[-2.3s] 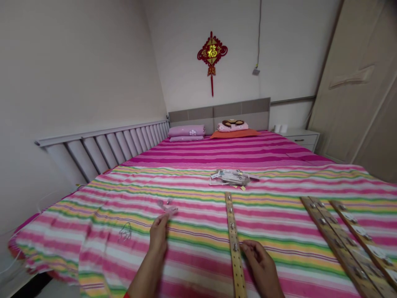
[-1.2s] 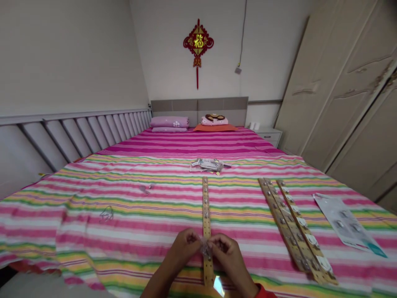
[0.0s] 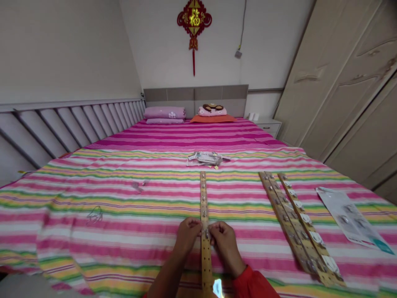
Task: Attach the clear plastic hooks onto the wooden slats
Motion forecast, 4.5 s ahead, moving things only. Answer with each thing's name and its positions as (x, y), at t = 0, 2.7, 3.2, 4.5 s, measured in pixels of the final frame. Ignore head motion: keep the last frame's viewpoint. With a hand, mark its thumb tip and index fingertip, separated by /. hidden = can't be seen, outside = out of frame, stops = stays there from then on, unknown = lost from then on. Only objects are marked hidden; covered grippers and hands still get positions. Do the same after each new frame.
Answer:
clear plastic hook: (136, 186) (143, 183) (173, 207) (208, 273)
left hand: (203, 225)/(200, 224) (144, 182)/(142, 185) (169, 208)/(169, 207) (207, 278)/(201, 270)
right hand: (209, 225)/(213, 230) (211, 219)/(210, 224) (212, 220)/(212, 225) (212, 265)/(213, 274)

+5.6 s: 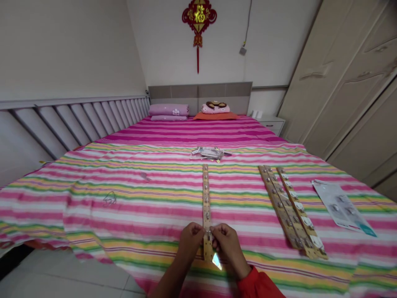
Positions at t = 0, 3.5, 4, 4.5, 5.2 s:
clear plastic hook: (143, 175) (144, 178) (144, 181) (180, 215) (211, 229)
left hand: (204, 230)/(202, 232) (146, 180)/(145, 180) (144, 183)/(141, 185) (176, 209)/(175, 207) (210, 230)/(218, 231)

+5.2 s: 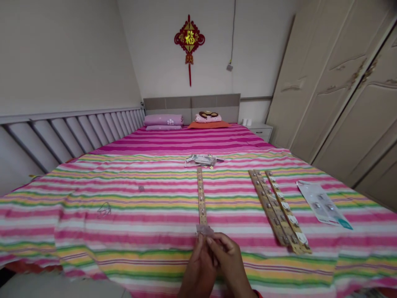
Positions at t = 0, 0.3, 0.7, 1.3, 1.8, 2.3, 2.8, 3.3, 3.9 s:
clear plastic hook: (205, 231) (210, 235) (212, 250) (207, 249) (207, 248) stops
left hand: (204, 233)/(212, 234) (214, 248)/(216, 245) (202, 254)/(202, 260) (205, 244)/(200, 252) (204, 241)/(198, 252) (205, 233)/(203, 246) (200, 231)/(203, 244) (194, 239)/(194, 238) (198, 226)/(198, 224)
right hand: (208, 238)/(207, 240) (215, 239)/(214, 245) (217, 244)/(221, 254) (211, 239)/(214, 246) (210, 237)/(214, 245) (208, 235)/(212, 250) (213, 232)/(208, 250) (218, 252)/(215, 260) (212, 257)/(210, 252)

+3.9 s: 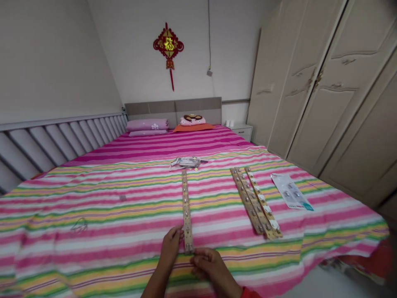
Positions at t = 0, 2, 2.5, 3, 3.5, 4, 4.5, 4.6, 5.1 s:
clear plastic hook: (189, 249) hidden hidden (201, 289) (196, 258) (195, 250) (194, 254) (195, 256) (198, 256)
left hand: (183, 229)/(183, 227) (188, 241)/(186, 240) (185, 246)/(184, 246) (182, 251)/(182, 251) (191, 249)/(190, 256) (191, 242)/(189, 248) (193, 244)/(192, 250) (193, 245)/(193, 251) (201, 271)/(198, 248)

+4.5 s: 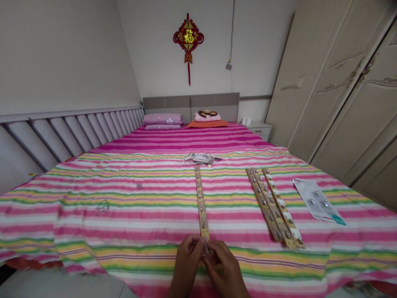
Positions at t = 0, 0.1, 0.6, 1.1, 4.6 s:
clear plastic hook: (206, 248) (206, 250) (211, 251) (208, 250) (206, 240)
left hand: (206, 238)/(204, 244) (206, 239)/(206, 245) (213, 266)/(211, 243) (208, 257)/(208, 245) (205, 228)/(207, 238)
right hand: (205, 257)/(203, 247) (206, 254)/(206, 248) (218, 246)/(211, 247) (216, 250)/(209, 247) (207, 229)/(212, 241)

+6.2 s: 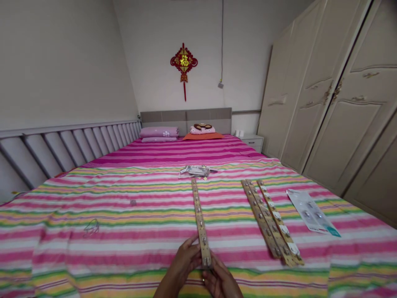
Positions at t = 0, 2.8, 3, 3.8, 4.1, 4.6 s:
wooden slat with holes: (198, 215) (250, 216) stops

